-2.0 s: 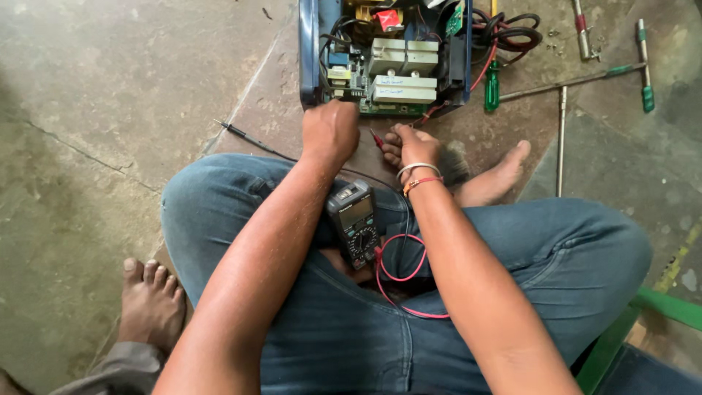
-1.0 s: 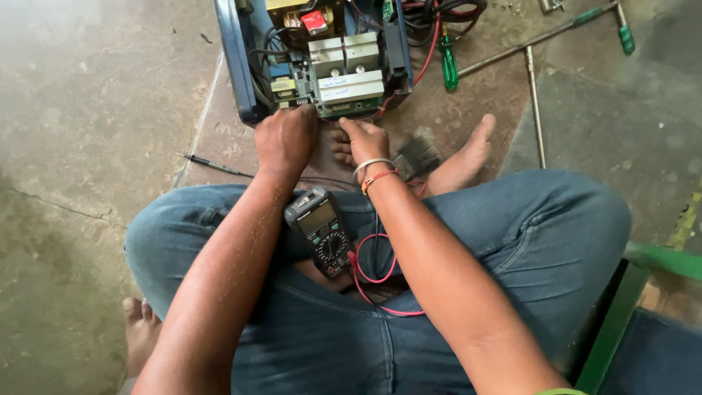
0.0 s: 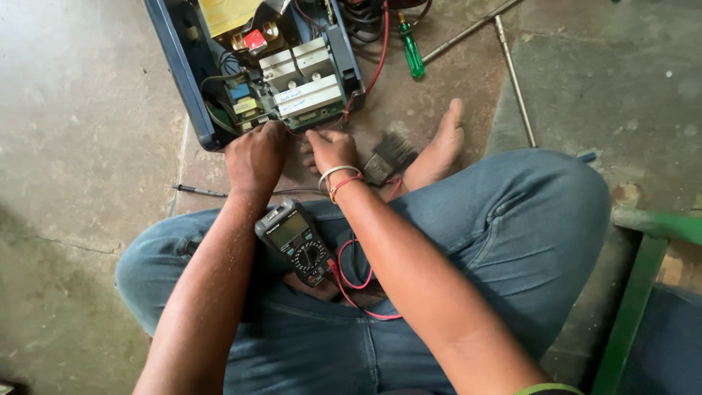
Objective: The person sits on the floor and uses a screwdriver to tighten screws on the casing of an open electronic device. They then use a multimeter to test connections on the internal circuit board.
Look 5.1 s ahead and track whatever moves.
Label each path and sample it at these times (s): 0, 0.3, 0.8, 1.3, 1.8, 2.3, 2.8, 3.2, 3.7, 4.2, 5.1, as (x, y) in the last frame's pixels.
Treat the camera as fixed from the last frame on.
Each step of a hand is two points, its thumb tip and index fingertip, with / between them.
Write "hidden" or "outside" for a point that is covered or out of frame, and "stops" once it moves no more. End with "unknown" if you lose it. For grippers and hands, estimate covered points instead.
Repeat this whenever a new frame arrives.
red power cable with ring terminal: (377, 70) (377, 70) (377, 70) (377, 70) (377, 70) (377, 70) (377, 70) (377, 70) (370, 61) (373, 56) (356, 54)
left hand: (278, 131)/(278, 133) (280, 134)/(283, 132) (278, 141)/(279, 138) (276, 151)/(277, 152) (283, 156)/(284, 162) (282, 156)/(283, 144) (281, 148)/(287, 146) (284, 141)/(282, 144) (283, 147)/(283, 147) (288, 145)/(284, 143) (296, 149)/(300, 127)
right hand: (308, 131)/(306, 141) (310, 133)/(306, 141) (309, 137)/(308, 144) (312, 144)/(312, 151) (310, 161)/(315, 160) (337, 144)/(348, 132) (330, 145)/(330, 146) (337, 142)/(336, 139) (344, 133)/(349, 128) (339, 118)/(339, 117) (328, 126)/(337, 130)

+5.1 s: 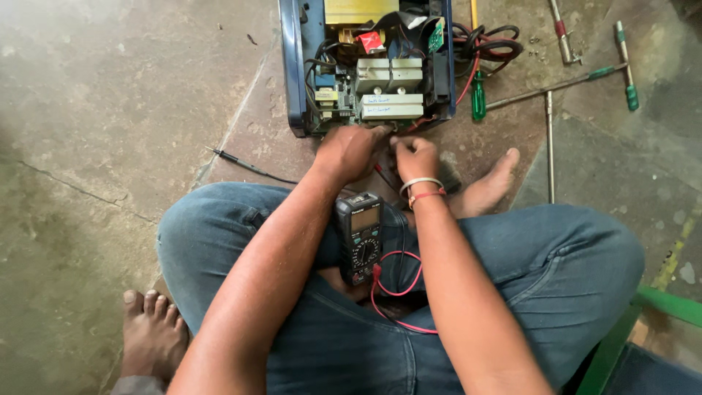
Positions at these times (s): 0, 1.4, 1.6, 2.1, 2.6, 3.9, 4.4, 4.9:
left hand: (377, 148)/(386, 131) (381, 169)/(372, 170) (380, 164)/(374, 159) (399, 200)/(404, 141) (395, 207)/(393, 141) (409, 152)/(409, 143) (406, 148)/(411, 146) (395, 179)/(403, 166)
right hand: (392, 139)/(396, 145) (552, 41)/(550, 41) (575, 1)/outside (413, 153)/(412, 140) (396, 143)/(392, 136) unknown

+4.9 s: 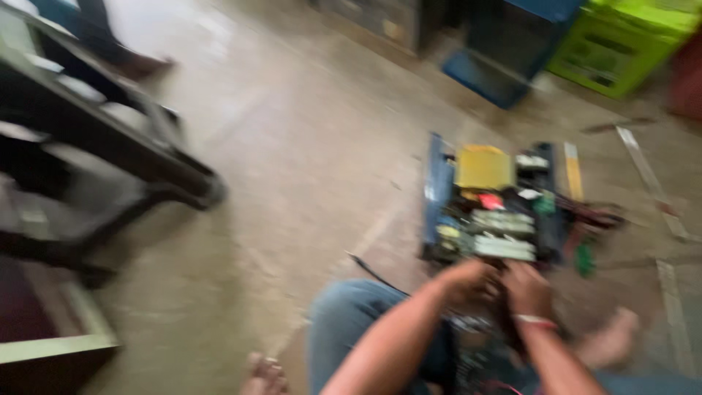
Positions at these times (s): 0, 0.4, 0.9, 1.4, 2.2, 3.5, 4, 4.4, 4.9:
left hand: (495, 299)/(504, 289) (508, 278)/(512, 277) (502, 271)/(511, 269) (504, 268)/(509, 271) (506, 270)/(510, 260) (503, 280)/(506, 255) (498, 278)/(500, 257) (493, 275)/(496, 258) (491, 276)/(497, 255)
right hand: (509, 273)/(506, 263) (520, 269)/(520, 260) (512, 267)/(513, 257) (512, 263)/(513, 257) (512, 263)/(513, 257) (510, 257)/(517, 257) stops

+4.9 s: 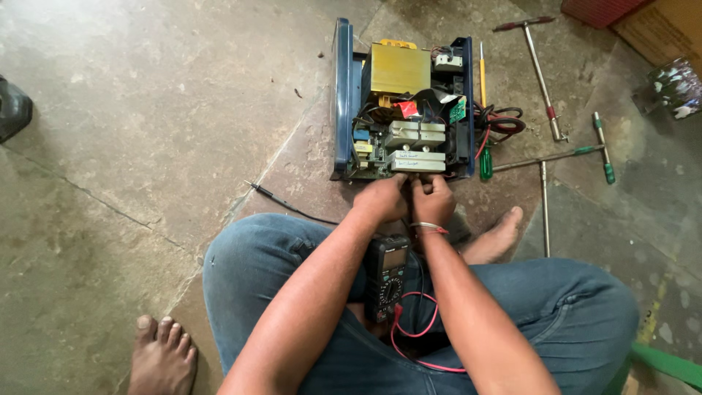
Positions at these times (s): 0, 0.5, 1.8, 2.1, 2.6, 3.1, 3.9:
green-handled screwdriver with yellow shaft: (484, 123) (484, 123) (471, 166) (475, 220) (535, 235) (510, 189) (495, 170)
left hand: (400, 200)/(404, 177) (404, 210)/(401, 196) (395, 220)/(389, 204) (404, 209)/(398, 193) (424, 202)/(443, 182) (437, 181)/(447, 172) (440, 177)/(446, 165)
right hand: (415, 177)/(423, 179) (401, 227)/(409, 219) (460, 204)/(463, 194) (452, 256)/(454, 252) (576, 248)/(574, 227) (542, 202)/(540, 174) (517, 166)/(534, 145)

